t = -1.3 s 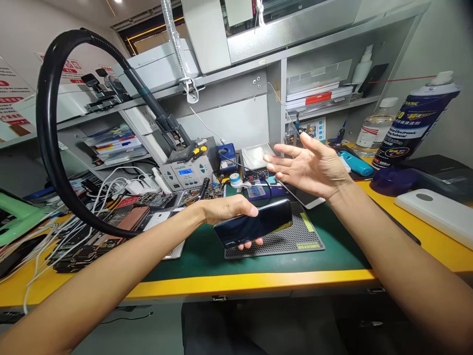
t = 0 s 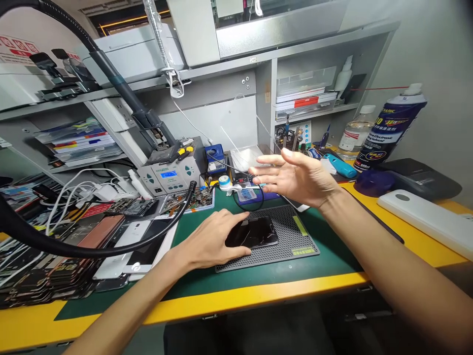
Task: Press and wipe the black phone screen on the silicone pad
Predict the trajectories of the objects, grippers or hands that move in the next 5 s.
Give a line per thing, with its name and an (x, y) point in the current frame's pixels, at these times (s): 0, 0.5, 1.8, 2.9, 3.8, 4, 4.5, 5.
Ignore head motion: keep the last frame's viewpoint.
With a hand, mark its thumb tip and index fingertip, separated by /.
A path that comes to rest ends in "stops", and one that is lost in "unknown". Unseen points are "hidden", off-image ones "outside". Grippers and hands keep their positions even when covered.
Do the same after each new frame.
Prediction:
clear screen protector film: (248, 146) (224, 211) (246, 230) (252, 230) stops
left hand: (250, 253)/(250, 215) (189, 207)/(193, 196) (208, 252)/(211, 216) (215, 253)/(219, 220) (217, 252)/(220, 219) (216, 254)/(219, 219) (215, 255)/(218, 218) (212, 254)/(219, 217)
right hand: (278, 150)/(259, 162) (246, 229)/(236, 196) (266, 247)/(248, 211) (279, 241)/(263, 209) stops

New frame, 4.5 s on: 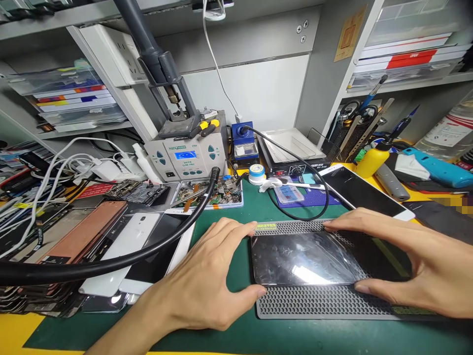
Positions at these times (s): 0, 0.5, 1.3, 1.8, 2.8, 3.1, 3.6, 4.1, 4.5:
left hand: (255, 287)/(260, 229) (251, 285)/(262, 229) (251, 278)/(263, 232) (245, 276)/(263, 248) (243, 273)/(263, 250) (244, 273)/(263, 250) (244, 274)/(264, 252) (250, 275)/(266, 252) (252, 276)/(267, 253)
right hand: (360, 284)/(327, 227) (361, 283)/(327, 227) (367, 287)/(325, 229) (369, 292)/(326, 229) (368, 291)/(327, 231) (368, 290)/(327, 232) (370, 293)/(327, 230) (362, 288)/(329, 250) (359, 291)/(327, 254)

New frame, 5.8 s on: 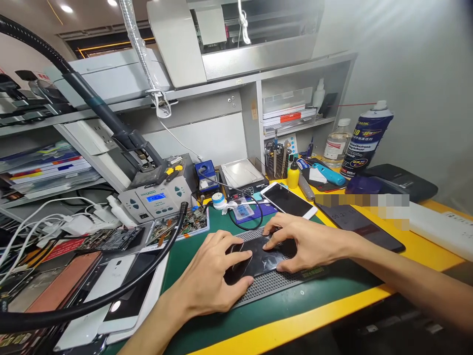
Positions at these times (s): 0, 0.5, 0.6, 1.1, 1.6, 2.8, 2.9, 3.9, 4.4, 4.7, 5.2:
left hand: (249, 279)/(256, 255) (226, 286)/(234, 263) (222, 287)/(230, 264) (220, 288)/(219, 249) (220, 286)/(228, 245) (218, 280)/(226, 243) (218, 280)/(226, 243) (218, 279)/(224, 244) stops
right hand: (282, 272)/(265, 252) (280, 272)/(264, 252) (279, 272)/(264, 252) (278, 271)/(265, 252) (279, 272)/(264, 252) (286, 274)/(262, 242) unknown

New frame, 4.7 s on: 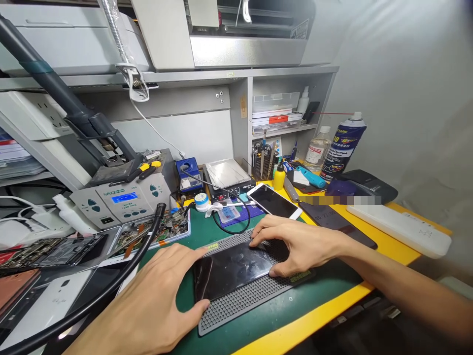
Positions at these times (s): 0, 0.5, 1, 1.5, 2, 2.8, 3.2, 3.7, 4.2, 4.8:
clear screen protector film: (240, 266) (239, 267) (238, 267) (230, 267) stops
white power bank: (397, 227) (397, 227) (397, 227) (397, 227) (397, 227) (397, 227) (399, 225) (391, 222) stops
left hand: (200, 292)/(210, 250) (198, 290)/(209, 253) (194, 284)/(207, 250) (197, 283)/(207, 251) stops
right hand: (275, 277)/(251, 248) (276, 277)/(252, 250) (276, 285)/(248, 243) (349, 251)/(366, 220) (352, 242)/(367, 218) (349, 235)/(363, 215) (398, 236)/(416, 221) (403, 232)/(416, 213) (399, 234)/(411, 218) (397, 234)/(406, 219)

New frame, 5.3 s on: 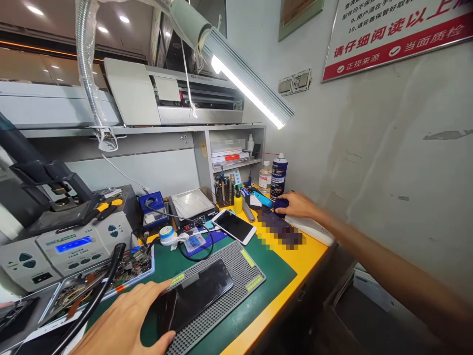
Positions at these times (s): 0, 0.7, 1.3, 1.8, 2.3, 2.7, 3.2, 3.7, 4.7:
clear screen protector film: (197, 294) (196, 294) (196, 293) (196, 293) (197, 295) (197, 294) (196, 295) (198, 291) (205, 286)
dark blue spray can cap: (281, 205) (288, 145) (284, 151) stops
white power bank: (312, 230) (312, 230) (312, 230) (312, 230) (311, 226) (310, 224) (303, 221) (296, 223) (296, 223)
left hand: (163, 320)/(172, 283) (161, 321)/(172, 282) (161, 321)/(175, 280) (161, 321)/(172, 281) (165, 320)/(172, 282) (166, 320)/(173, 281) (165, 321)/(175, 283) (165, 329)/(179, 280) (164, 331)/(174, 280)
right hand: (277, 209)/(277, 200) (285, 149)/(291, 140) (277, 154)/(282, 145) (280, 147)/(289, 141) (321, 234)/(316, 220) (316, 233)/(318, 218) (307, 229)/(311, 219) (250, 265)/(242, 244) (228, 292)/(210, 268)

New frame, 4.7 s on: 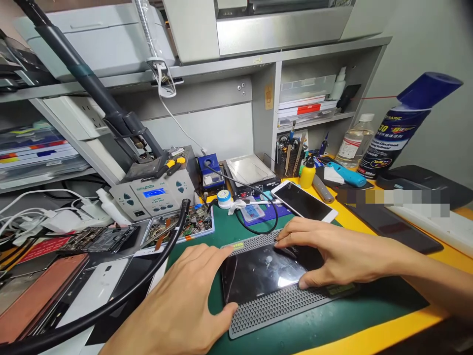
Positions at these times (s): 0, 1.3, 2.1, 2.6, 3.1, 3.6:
clear screen protector film: (271, 269) (280, 199) (255, 185) (252, 177) (224, 247) (205, 256)
left hand: (228, 299)/(236, 250) (204, 265)/(211, 222) (214, 260)/(216, 228) (189, 233)/(189, 214) (37, 225)/(32, 211) (70, 222)/(76, 209)
right hand: (304, 291)/(276, 250) (335, 187)/(319, 193) (278, 167)/(283, 162) (292, 142)/(290, 151) (272, 240)/(254, 240) (246, 238)/(231, 237)

